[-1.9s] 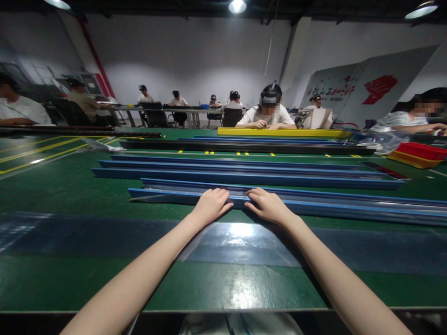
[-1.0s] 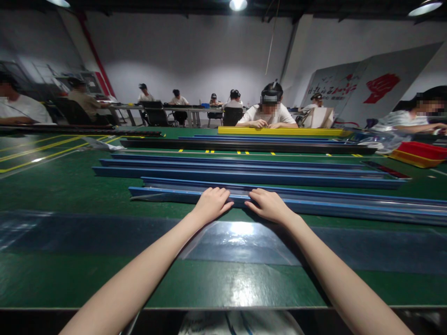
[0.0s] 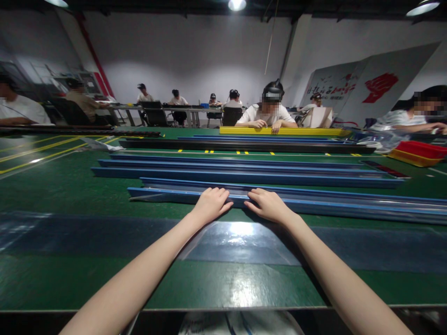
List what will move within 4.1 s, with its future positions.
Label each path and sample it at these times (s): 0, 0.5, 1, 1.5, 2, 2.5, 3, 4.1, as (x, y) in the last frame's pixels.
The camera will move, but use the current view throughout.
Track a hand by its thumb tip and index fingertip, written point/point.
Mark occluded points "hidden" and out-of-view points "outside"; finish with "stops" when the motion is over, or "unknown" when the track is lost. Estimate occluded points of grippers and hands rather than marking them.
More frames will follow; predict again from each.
right hand: (246, 203)/(249, 203) (247, 202)/(249, 203) (248, 202)/(249, 204) (250, 202)/(250, 204) (252, 202)/(249, 202) (253, 202)/(249, 202) (255, 202)/(252, 202) (244, 201)/(245, 202)

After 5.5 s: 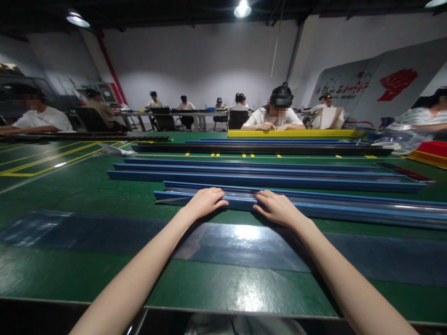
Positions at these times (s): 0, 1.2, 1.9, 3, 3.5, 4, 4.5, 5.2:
long blue plastic channel: (325, 207) (321, 207) (314, 205) (309, 205) (313, 207) stops
left hand: (228, 203)/(223, 201) (229, 203)/(227, 199) (218, 203)/(212, 199) (215, 202)/(210, 200) (222, 205)/(218, 202) (219, 205)/(216, 202) (217, 205)/(213, 202) (210, 203)/(204, 200)
right hand: (255, 206)/(256, 204) (254, 207)/(253, 203) (244, 202)/(249, 205) (235, 201)/(241, 204) (244, 203)/(250, 207) (244, 204)/(241, 205) (239, 206)/(238, 203) (238, 207)/(240, 205)

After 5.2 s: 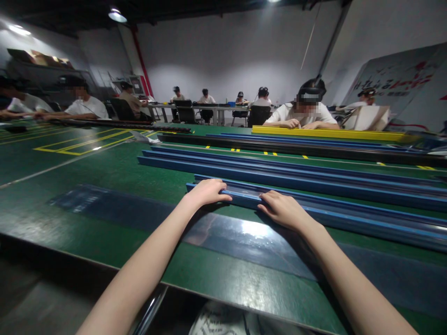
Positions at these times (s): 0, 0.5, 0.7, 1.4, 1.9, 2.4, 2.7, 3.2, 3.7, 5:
right hand: (259, 205)/(261, 203) (254, 203)/(255, 202) (248, 200)/(251, 201) (253, 201)/(254, 203) stops

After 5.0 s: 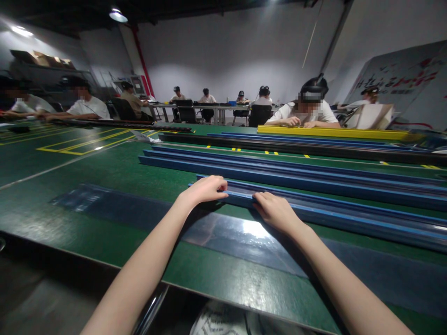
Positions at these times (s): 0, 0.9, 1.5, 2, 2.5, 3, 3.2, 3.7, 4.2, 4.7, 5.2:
long blue plastic channel: (353, 218) (353, 216) (353, 218) (355, 217) (371, 221) (380, 222) (370, 219) (349, 214) (326, 208) (311, 204) (293, 198)
left hand: (227, 194)/(224, 194) (222, 196)/(222, 196) (226, 196)/(224, 196) (230, 196)/(226, 197) (246, 201)/(241, 201) (275, 208)/(269, 205) (268, 204)/(263, 201) (247, 198)/(246, 197) (238, 196)/(238, 193) (246, 196)/(247, 195) (228, 191)/(230, 189)
right hand: (256, 204)/(255, 204) (256, 204)/(255, 204) (256, 204)/(254, 204) (257, 204)/(255, 203) (283, 208)/(283, 210) (294, 209)/(298, 214) (286, 205)/(290, 210) (276, 203)/(279, 205) (278, 200)/(284, 204) (274, 201)/(277, 201) (295, 200)/(302, 203)

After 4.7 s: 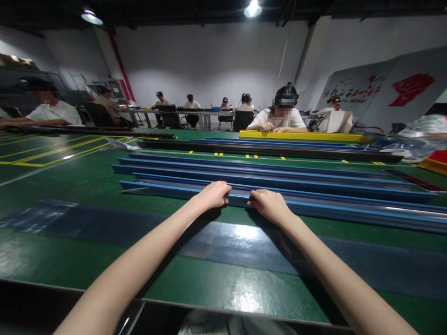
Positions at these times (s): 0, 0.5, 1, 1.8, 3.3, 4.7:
long blue plastic channel: (283, 202) (268, 197) (258, 196) (240, 192) (217, 188) (217, 187)
left hand: (225, 199)/(226, 198) (208, 196)/(211, 193) (238, 196)/(238, 195) (212, 191)/(214, 191) (230, 193)/(227, 190) (224, 179)/(221, 178)
right hand: (251, 201)/(254, 202) (270, 199)/(276, 202) (250, 196)/(255, 197) (263, 196)/(270, 197) (260, 194)/(269, 193) (272, 185)/(275, 185)

